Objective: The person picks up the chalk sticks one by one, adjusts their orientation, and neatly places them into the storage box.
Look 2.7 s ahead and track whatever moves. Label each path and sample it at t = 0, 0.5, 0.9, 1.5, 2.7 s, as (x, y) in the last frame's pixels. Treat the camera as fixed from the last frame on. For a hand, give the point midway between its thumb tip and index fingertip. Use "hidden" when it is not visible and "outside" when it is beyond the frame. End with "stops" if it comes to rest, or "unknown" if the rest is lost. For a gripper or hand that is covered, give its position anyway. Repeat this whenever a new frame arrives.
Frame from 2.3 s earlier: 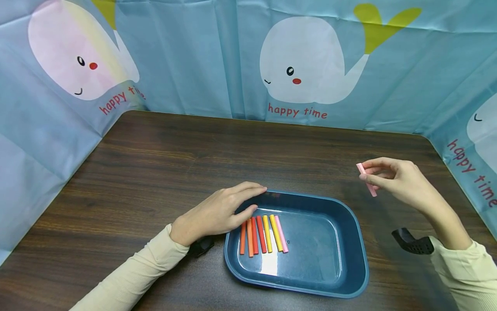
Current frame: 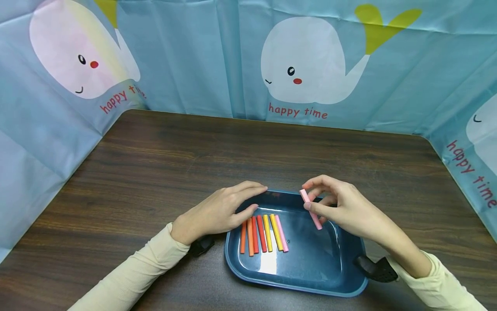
pink chalk stick: (311, 210) (297, 221) (293, 227) (291, 231) (288, 232)
right hand: (299, 200) (284, 212) (279, 218) stops

